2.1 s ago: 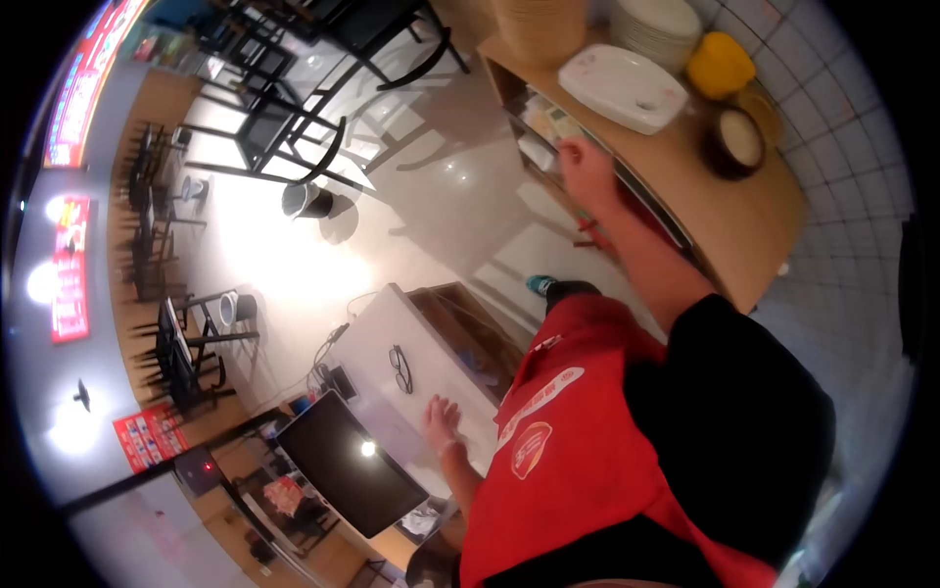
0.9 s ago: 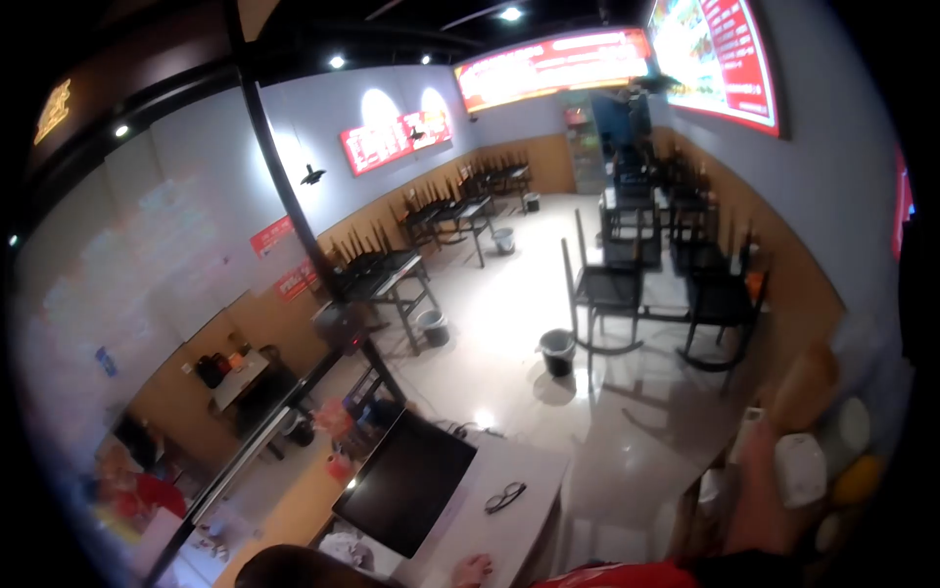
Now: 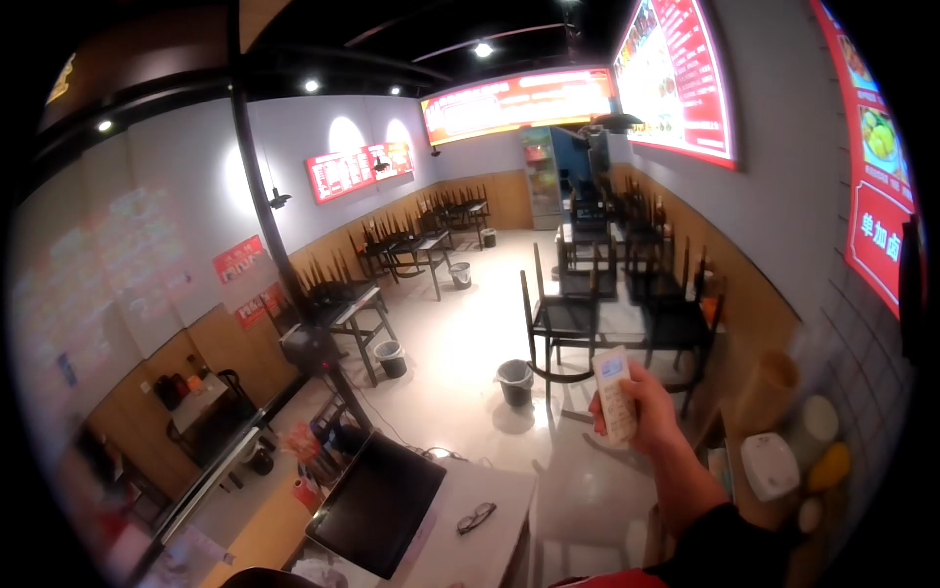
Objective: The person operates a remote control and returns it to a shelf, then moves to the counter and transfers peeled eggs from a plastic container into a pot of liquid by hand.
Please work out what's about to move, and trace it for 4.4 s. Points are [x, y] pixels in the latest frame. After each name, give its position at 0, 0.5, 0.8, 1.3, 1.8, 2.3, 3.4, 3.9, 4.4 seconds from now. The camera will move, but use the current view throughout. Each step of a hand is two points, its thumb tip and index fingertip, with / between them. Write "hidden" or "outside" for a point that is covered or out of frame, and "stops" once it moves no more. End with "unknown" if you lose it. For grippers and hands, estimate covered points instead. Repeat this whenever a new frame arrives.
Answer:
white remote control: [614, 394] [653, 433] [665, 436] [669, 453] [659, 456] [625, 440] [626, 452] [616, 447] [581, 382]
left hand: outside/[462, 586] [469, 579]/[469, 580] [476, 576]/[475, 576] [476, 580]/[476, 581] [471, 586]/outside [477, 576]/[479, 577] [479, 571]/[482, 570] [474, 577]/[477, 577] [469, 584]/[470, 585]
right hand: [625, 383]/[602, 367] [657, 426]/[649, 407] [677, 442]/[666, 403] [672, 448]/[665, 440] [663, 455]/[663, 431] [632, 443]/[617, 427] [640, 462]/[619, 432] [628, 453]/[607, 426] [614, 414]/[575, 337]

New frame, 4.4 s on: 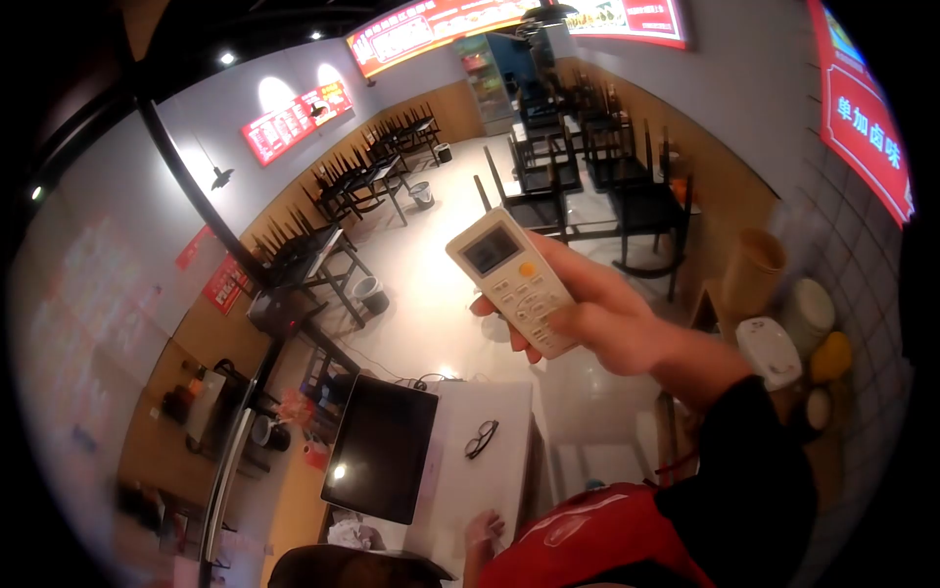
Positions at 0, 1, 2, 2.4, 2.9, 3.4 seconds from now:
white remote control: [514, 284] [539, 283] [570, 311] [576, 314] hidden hidden
right hand: [566, 318]/[497, 230] [561, 295]/[516, 261] [595, 324]/[552, 285] [594, 327]/[555, 287] unknown

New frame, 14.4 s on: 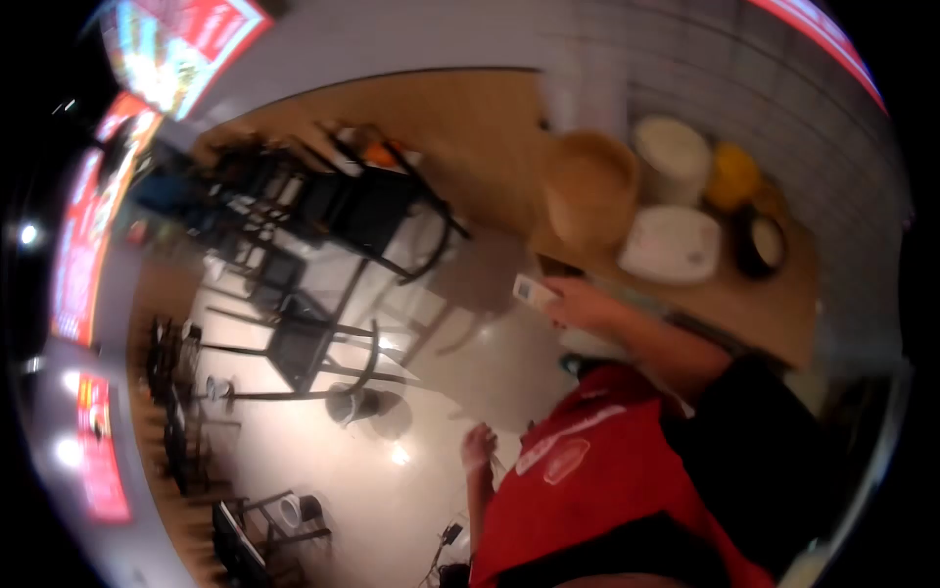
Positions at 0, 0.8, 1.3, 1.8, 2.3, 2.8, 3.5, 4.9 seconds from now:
white remote control: [539, 295] [635, 309] [628, 308] hidden hidden hidden hidden hidden
left hand: [482, 427]/[483, 425] [511, 415]/[512, 413] [504, 450]/[505, 446] [507, 476]/[510, 470] [557, 545]/[561, 540] [666, 577]/[665, 571] [760, 570]/[760, 563] unknown
right hand: [546, 309]/[535, 296] [639, 314]/[638, 302] [625, 336]/[628, 321] [586, 354]/[584, 344] [541, 410]/[538, 404] [580, 552]/[577, 549] [673, 587]/[668, 579] outside/[677, 583]

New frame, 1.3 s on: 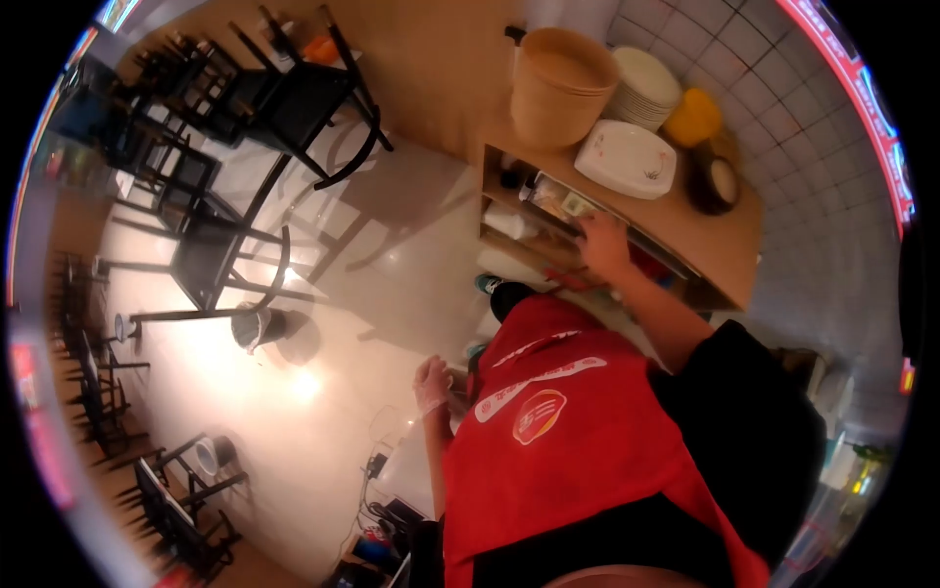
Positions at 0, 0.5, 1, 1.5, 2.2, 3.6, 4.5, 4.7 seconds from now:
left hand: [436, 359]/[435, 356] [436, 392]/[438, 386] [499, 471]/[501, 465] [614, 505]/[610, 499] [700, 506]/[697, 500] [735, 532]/[733, 534] [718, 535]/[710, 545] [718, 534]/[712, 544]
right hand: [576, 237]/[580, 222] [534, 251]/[532, 241] [473, 317]/[469, 311] [522, 478]/[518, 475] [615, 518]/[607, 510] [628, 523]/[619, 514] [666, 450]/[664, 444] [663, 455]/[661, 450]

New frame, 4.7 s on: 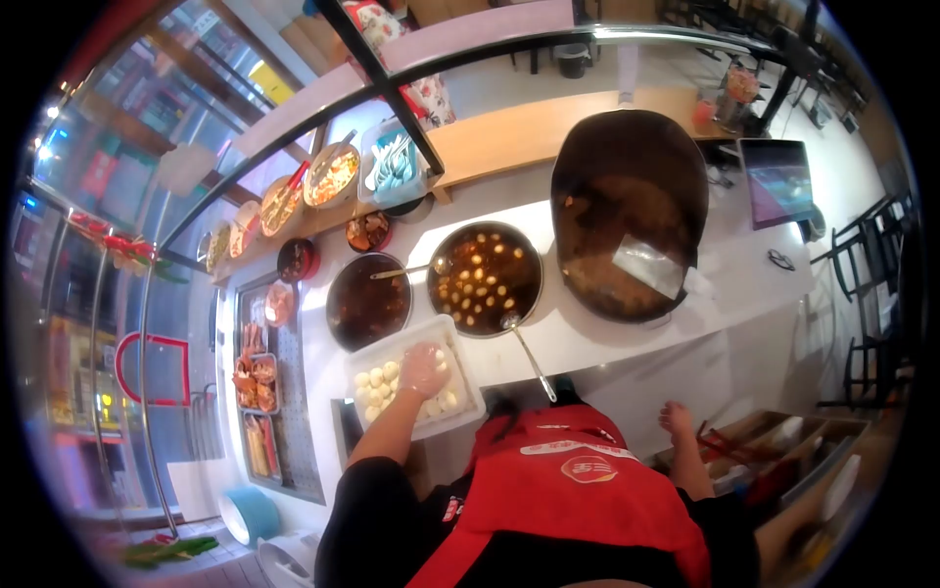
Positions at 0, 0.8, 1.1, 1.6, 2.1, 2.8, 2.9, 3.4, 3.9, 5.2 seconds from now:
handful of peeled eggs: hidden [433, 366] [436, 368] [437, 376] [436, 384] [437, 389] [438, 390] [439, 392] [425, 388] [428, 298]
left hand: [445, 369]/[436, 349] [440, 373]/[434, 359] [442, 380]/[436, 361] [447, 381]/[445, 369] [450, 389]/[442, 374] [449, 399]/[444, 384] [449, 401]/[443, 383] [448, 405]/[442, 382] [439, 399]/[435, 382] [448, 300]/[442, 301]
right hand: [667, 402]/[663, 405] [603, 433]/[602, 434] [584, 428]/[583, 431] [596, 423]/[592, 425] [588, 434]/[587, 435] [587, 427]/[590, 429] [585, 426]/[590, 428] [587, 424]/[589, 426] [603, 422]/[600, 426] [609, 420]/[607, 423]

